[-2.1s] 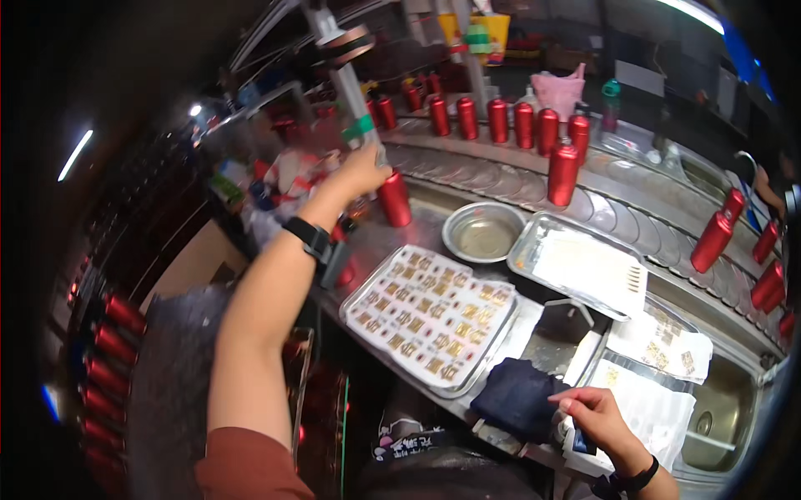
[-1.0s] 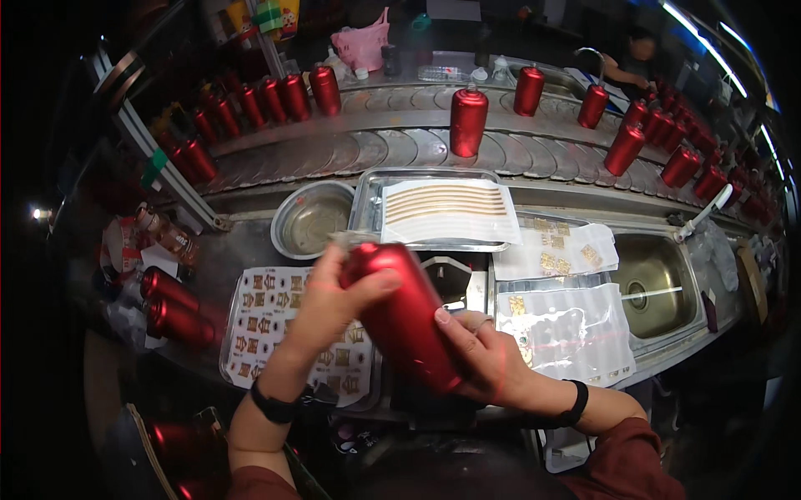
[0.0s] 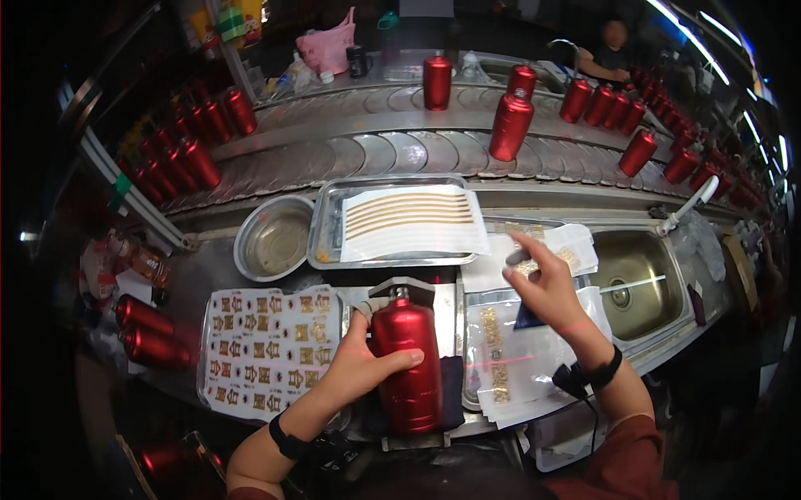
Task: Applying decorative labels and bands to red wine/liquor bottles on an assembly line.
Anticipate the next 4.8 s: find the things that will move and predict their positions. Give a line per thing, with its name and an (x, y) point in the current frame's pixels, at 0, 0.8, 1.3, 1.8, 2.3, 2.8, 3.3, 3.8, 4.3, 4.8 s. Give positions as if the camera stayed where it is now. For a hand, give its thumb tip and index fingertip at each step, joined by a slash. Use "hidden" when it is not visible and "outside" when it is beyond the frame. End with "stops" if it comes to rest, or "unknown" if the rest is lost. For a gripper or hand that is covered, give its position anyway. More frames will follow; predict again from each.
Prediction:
red bottle: (509, 126) (562, 137) (564, 163) (558, 219) (378, 164) (205, 254) (214, 225) (199, 238) stops
red bottle: (199, 164) (199, 164) (257, 139) (289, 139) (186, 219) (171, 280) (167, 259) stops
dark blue squeegee card: (528, 315) (578, 147) (612, 183) (634, 247) (487, 171) (247, 245) (279, 241) (580, 335) (551, 365) hidden
left hand: (423, 356)/(398, 310) (249, 216)/(243, 214) (263, 121)/(240, 115) (303, 105)/(284, 110) (173, 179)/(166, 190) (151, 223)/(135, 244) (230, 224)/(206, 166) (205, 218)/(176, 210) (225, 301)/(215, 296) (223, 295)/(225, 275)
right hand: (507, 274)/(513, 235) (573, 114)/(582, 116) (608, 135)/(617, 153) (625, 182)/(639, 205) (439, 88)/(457, 106) (195, 203)/(217, 194) (219, 181)/(215, 143) (566, 273)/(561, 255) (535, 311)/(531, 294) (452, 420)/(453, 359)

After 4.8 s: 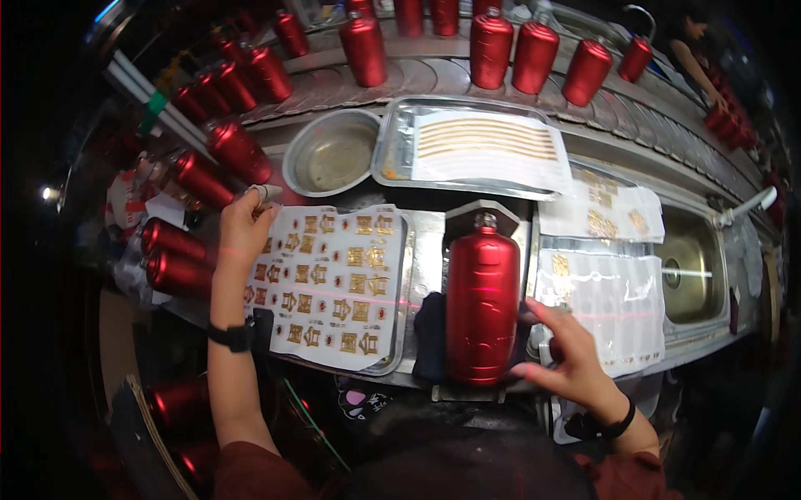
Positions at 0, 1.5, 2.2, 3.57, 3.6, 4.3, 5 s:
left hand: (270, 210)/(274, 189) (488, 250)/(507, 217) (492, 290)/(460, 235) unknown
right hand: (518, 371)/(531, 302) (493, 322)/(530, 253) (503, 251)/(509, 221) (493, 263)/(506, 237) (493, 262)/(506, 236) (495, 248)/(505, 235) (504, 313)/(526, 254)

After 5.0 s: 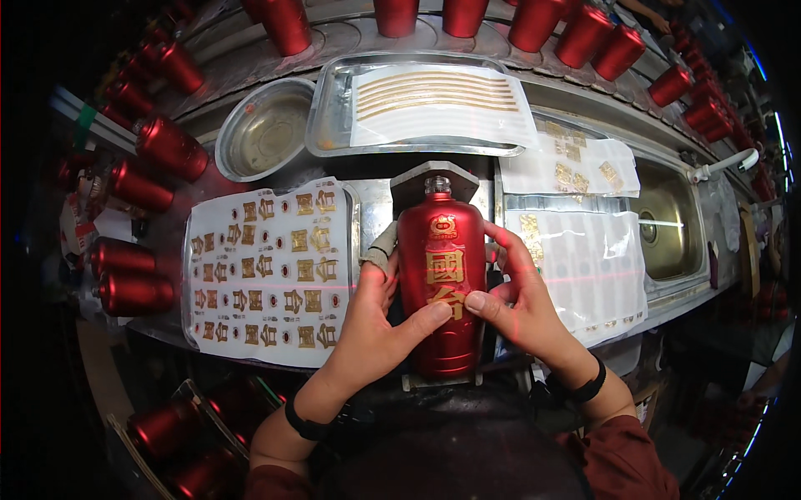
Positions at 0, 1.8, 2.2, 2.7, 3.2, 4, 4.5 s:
dark blue squeegee card: hidden hidden hidden hidden hidden (521, 280) (481, 283)
left hand: (447, 309)/(406, 235) (419, 278)/(394, 227) (441, 310)/(410, 248) (430, 299)/(409, 263) (438, 299)/(410, 243) (453, 322)/(415, 256) (460, 321)/(423, 269)
right hand: (466, 298)/(487, 223) (474, 272)/(480, 228) (456, 300)/(479, 237) (460, 297)/(478, 239) (457, 303)/(479, 239) (513, 281)/(533, 231) (482, 278)/(486, 256)

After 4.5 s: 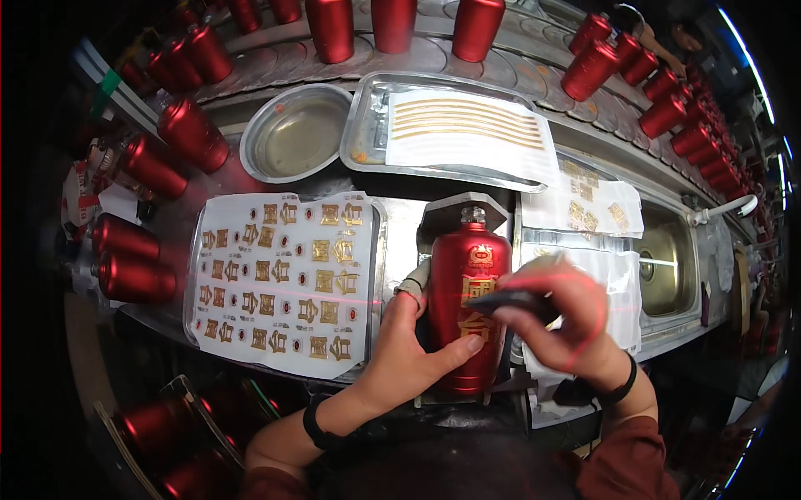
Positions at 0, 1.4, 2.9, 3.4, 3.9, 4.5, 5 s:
dark blue squeegee card: (507, 304) (538, 303) (528, 342) (529, 316) (529, 294) (564, 281) (589, 337)
gold character decal: (477, 302) (467, 297) (467, 297) (467, 297) (462, 295) (472, 299) (472, 299)
gold band decal with green emblem: (552, 277) (552, 277) (552, 277) (552, 277) (542, 289) (537, 295) (554, 317)
left hand: (478, 339)/(442, 288) (467, 339)/(476, 302) (460, 310)/(464, 275) (360, 361)/(384, 348) (458, 316)/(422, 249) (427, 332)/(400, 272) (477, 354)/(485, 272)
right hand: (507, 299)/(513, 279) (535, 293)/(545, 285) (528, 334)/(539, 320) (445, 408)/(435, 407) (531, 287)/(538, 271) (544, 251)/(550, 240) (567, 298)/(576, 287)

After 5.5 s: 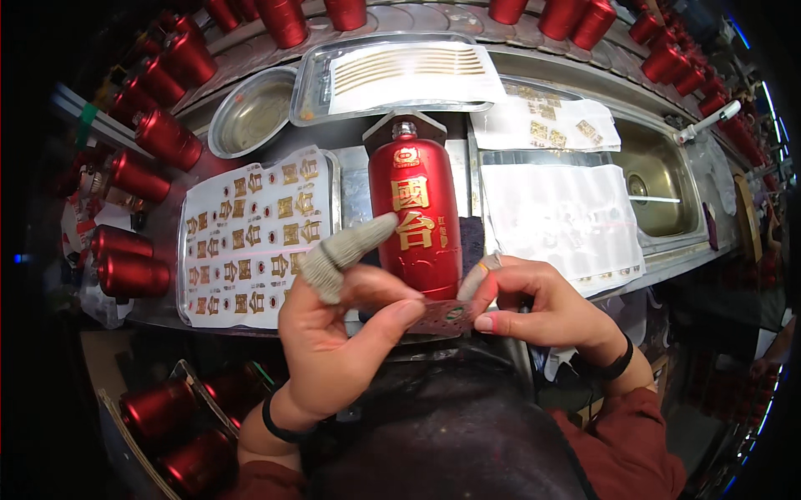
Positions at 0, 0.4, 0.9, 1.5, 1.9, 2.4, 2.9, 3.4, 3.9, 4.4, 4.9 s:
gold band decal with green emblem: (441, 317) (412, 279) (421, 277) (421, 279) (425, 279) (426, 281) (427, 282) (429, 281) (426, 277) (424, 279) (435, 275)
left hand: (409, 303)/(378, 221) (351, 279)/(328, 236) (363, 275)/(344, 235) (358, 283)/(338, 239) (361, 277)/(342, 234) (367, 272)/(346, 233) (345, 255)/(321, 220) (390, 267)/(368, 220) (423, 278)/(379, 216) (408, 292)/(366, 218) (411, 294)/(372, 221)
right hand: (481, 335)/(481, 319) (480, 267)/(484, 266) (477, 260)/(485, 261) (480, 258)/(488, 261) (481, 260)/(490, 263) (473, 259)/(481, 262) (488, 246)/(491, 231) (440, 270)/(465, 228) (433, 270)/(467, 223) (462, 279)/(466, 224) (457, 292)/(468, 223)

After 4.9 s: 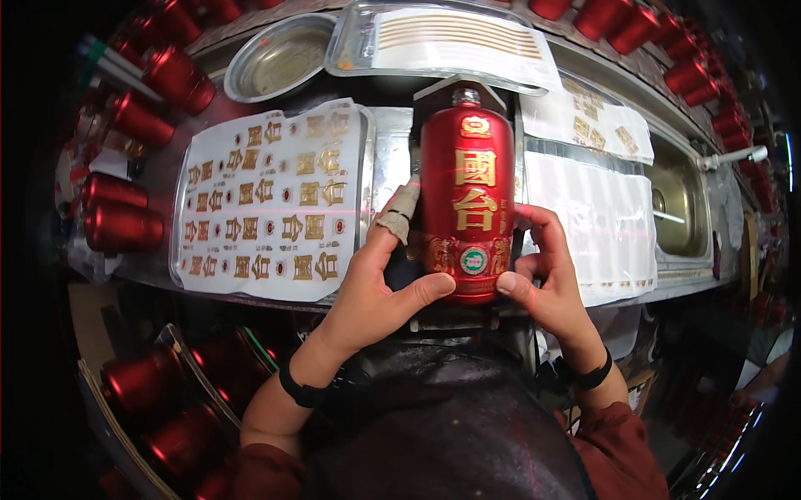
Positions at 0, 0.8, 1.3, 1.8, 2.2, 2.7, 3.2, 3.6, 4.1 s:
dark blue squeegee card: hidden hidden hidden hidden hidden (571, 235) (530, 247) (483, 318) (440, 334)
gold band decal with green emblem: (472, 259) (472, 260) (456, 260) (458, 261) (462, 258) (474, 262) stops
left hand: (450, 277)/(414, 190) (447, 280)/(408, 185) (460, 286)/(410, 182) (462, 263)/(418, 175) (462, 253)/(419, 174) (453, 271)/(414, 183) (460, 279)/(423, 188) (453, 273)/(427, 187) (412, 262)/(404, 188)
right hand: (496, 280)/(514, 209) (489, 281)/(516, 208) (499, 267)/(505, 210) (496, 256)/(504, 209) (495, 244)/(502, 207) (582, 227)/(570, 213) (520, 258)/(530, 228) (494, 343)/(474, 334) (438, 360)/(432, 364)

